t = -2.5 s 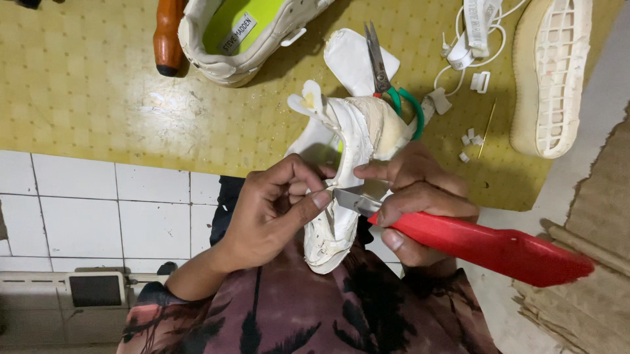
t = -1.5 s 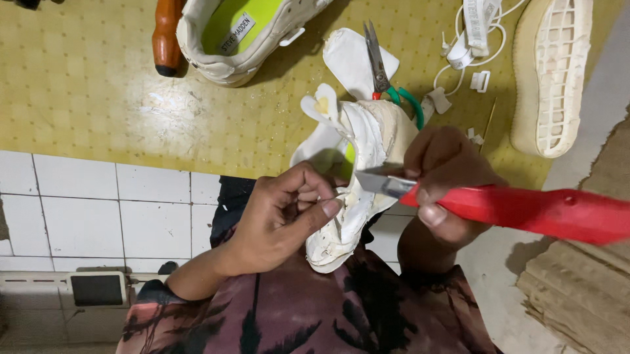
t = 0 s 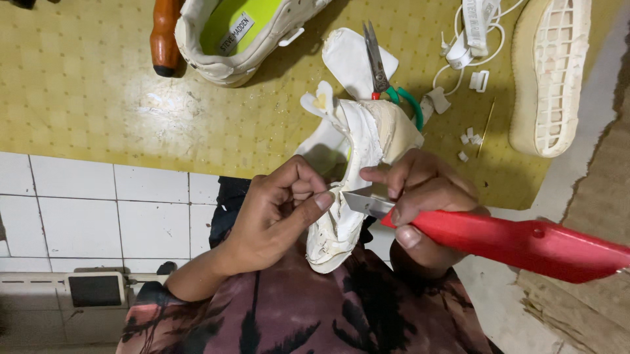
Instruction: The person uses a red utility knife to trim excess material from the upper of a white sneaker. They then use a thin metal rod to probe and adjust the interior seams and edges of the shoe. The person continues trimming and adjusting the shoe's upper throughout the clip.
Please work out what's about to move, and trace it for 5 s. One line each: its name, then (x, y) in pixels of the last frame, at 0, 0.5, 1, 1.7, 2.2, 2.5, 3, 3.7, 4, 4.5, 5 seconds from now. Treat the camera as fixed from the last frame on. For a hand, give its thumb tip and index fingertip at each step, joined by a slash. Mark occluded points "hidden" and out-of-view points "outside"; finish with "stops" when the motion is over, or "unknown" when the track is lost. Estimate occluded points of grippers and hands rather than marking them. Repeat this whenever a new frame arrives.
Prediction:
white sneaker upper without sole: (350, 172) (351, 169) (329, 143) (318, 149) (318, 156) (321, 166) (355, 170) (352, 174) (351, 171) (345, 174) (317, 180)
red utility knife: (492, 237) (504, 230) (380, 194) (350, 202) (351, 207) (355, 214) (398, 243) (421, 220) (420, 201) (444, 180) (439, 202)
left hand: (330, 198)/(322, 201) (332, 197)/(324, 199) (298, 135)/(298, 136) (311, 124)/(303, 117) (304, 123)/(300, 126) (316, 125)/(311, 133) (348, 173)/(335, 169) (350, 193)/(332, 201) (359, 207)/(346, 208) (357, 208)/(341, 211) (360, 221)/(366, 200)
right hand: (399, 227)/(396, 218) (415, 219)/(416, 208) (356, 167)/(352, 164) (328, 174)/(324, 175) (330, 185)/(332, 182) (337, 198)/(346, 193) (375, 235)/(386, 233) (375, 193)/(407, 192) (363, 169)/(398, 170) (380, 162)/(438, 150) (359, 193)/(433, 176)

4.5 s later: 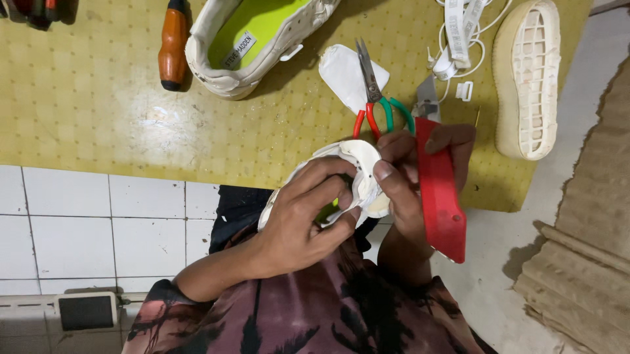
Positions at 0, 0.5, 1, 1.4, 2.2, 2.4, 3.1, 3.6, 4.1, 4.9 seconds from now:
white sneaker upper without sole: (345, 175) (319, 181) (316, 169) (316, 158) (306, 159) (307, 160) (313, 144) (301, 146) (293, 144) (379, 122)
red utility knife: (436, 177) (433, 197) (457, 183) (451, 173) (421, 181) (419, 183) (430, 203) (409, 207) (393, 216) (441, 220)
left hand: (357, 206)/(342, 210) (360, 220)/(365, 199) (366, 215)/(355, 209) (362, 205)/(353, 203) (360, 193)/(348, 187) (361, 188)/(349, 191) (351, 196)/(343, 188) (347, 195)/(342, 188) (335, 179)/(331, 186) (375, 222)/(373, 218)
right hand: (377, 163)/(429, 150) (358, 192)/(426, 173) (390, 169)/(452, 157) (390, 162)/(456, 143) (370, 177)/(421, 159) (369, 182)/(414, 159) (368, 194)/(428, 180) (365, 201)/(372, 171) (341, 208)/(391, 188) (406, 208)/(449, 210)

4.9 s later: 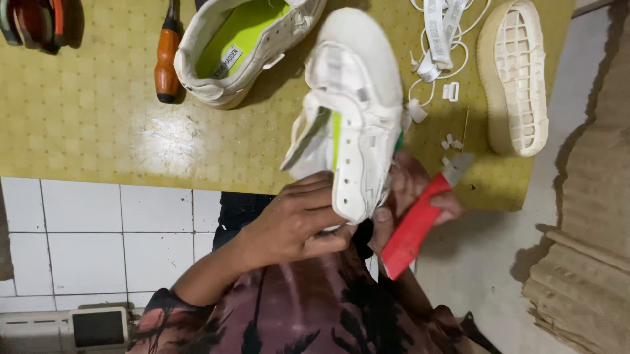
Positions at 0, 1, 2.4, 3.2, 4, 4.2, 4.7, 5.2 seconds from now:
white sneaker upper without sole: (354, 123) (320, 129) (337, 130) (336, 131) (333, 128) (331, 126) (323, 134) (316, 142)
red utility knife: (421, 216) (366, 210) (383, 144) (414, 172) (409, 175) (401, 176) (379, 192) (373, 205)
left hand: (353, 219)/(351, 216) (309, 159)/(298, 175) (326, 177)/(318, 176) (319, 173)/(309, 177) (370, 200)/(363, 186) (365, 196)/(357, 181) (323, 169)/(301, 141) (315, 166)/(297, 167)
right hand: (387, 206)/(429, 207) (329, 194)/(369, 199) (347, 137)/(381, 136) (396, 159)/(416, 155) (383, 163)/(388, 137) (375, 166)/(401, 162) (358, 192)/(376, 181) (367, 220)/(367, 183)

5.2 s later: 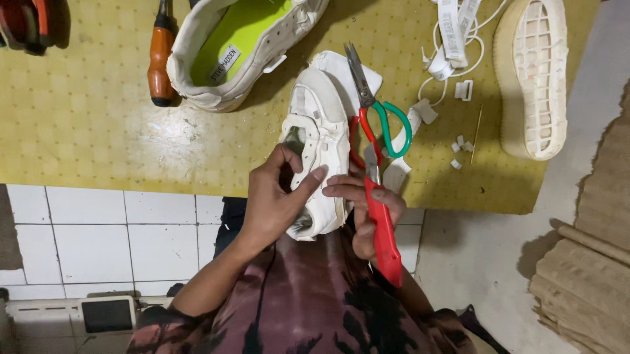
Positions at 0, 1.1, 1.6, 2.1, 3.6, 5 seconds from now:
white sneaker upper without sole: (319, 149) (324, 170) (328, 168) (334, 168) (322, 173) (313, 173)
red utility knife: (380, 216) (391, 233) (378, 228) (388, 238) (375, 192) (415, 122)
left hand: (318, 174)/(299, 174) (304, 189)/(310, 169) (330, 176)/(321, 163) (331, 169)/(325, 170) (321, 170)/(315, 168) (298, 188)/(298, 201)
right hand: (373, 232)/(373, 193) (399, 251)/(385, 198) (356, 230)/(364, 202) (374, 239)/(382, 199) (347, 184)/(365, 172) (490, 144)/(486, 130)

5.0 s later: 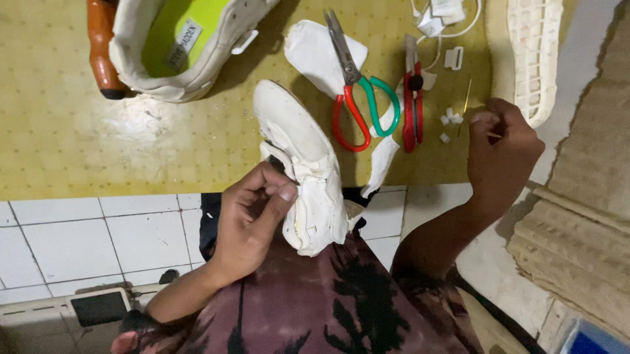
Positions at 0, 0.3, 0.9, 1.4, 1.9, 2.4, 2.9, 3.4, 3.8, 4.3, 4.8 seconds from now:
white sneaker upper without sole: (307, 169) (311, 176) (323, 187) (340, 191) (337, 188) (334, 189) (329, 187) (326, 185) (327, 185) (328, 186) (321, 183)
thin brass-colored rod: (465, 106) (462, 106) (462, 200) (437, 266) (409, 270) (397, 270) (400, 268) (390, 259) (402, 263) (414, 262) (396, 265)
left hand: (291, 187)/(292, 201) (296, 197)/(295, 209) (306, 216)/(306, 224) (330, 227)/(325, 235) (331, 229)/(326, 234) (328, 229)/(324, 236) (324, 227)/(320, 233) (330, 229)/(327, 237) (326, 226)/(322, 232) (326, 224)/(322, 232) (321, 221)/(319, 228)
right hand: (487, 119)/(483, 104) (469, 113)/(465, 106) (476, 175)/(468, 202) (394, 262)/(394, 258) (383, 259)/(373, 254) (371, 257)/(368, 251) (370, 263)/(372, 253) (361, 240)/(359, 240) (367, 250)/(367, 250) (377, 267)/(377, 254) (363, 252)/(358, 248)

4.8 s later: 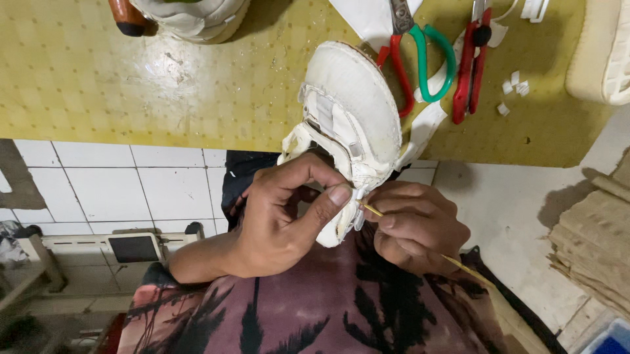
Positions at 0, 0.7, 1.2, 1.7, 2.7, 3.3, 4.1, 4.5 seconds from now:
white sneaker upper without sole: (349, 144) (346, 142) (343, 142) (340, 140) (347, 139) (341, 144) (337, 137) (345, 140)
thin brass-colored rod: (428, 247) (431, 247) (421, 250) (419, 251) (426, 217) (413, 230) (419, 245) (425, 213)
right hand: (392, 228)/(385, 222) (400, 242)/(390, 226) (394, 237)/(383, 222) (391, 231)/(382, 222) (393, 208)/(388, 201) (400, 220)/(377, 209) (401, 242)/(378, 216) (426, 220)/(386, 201)

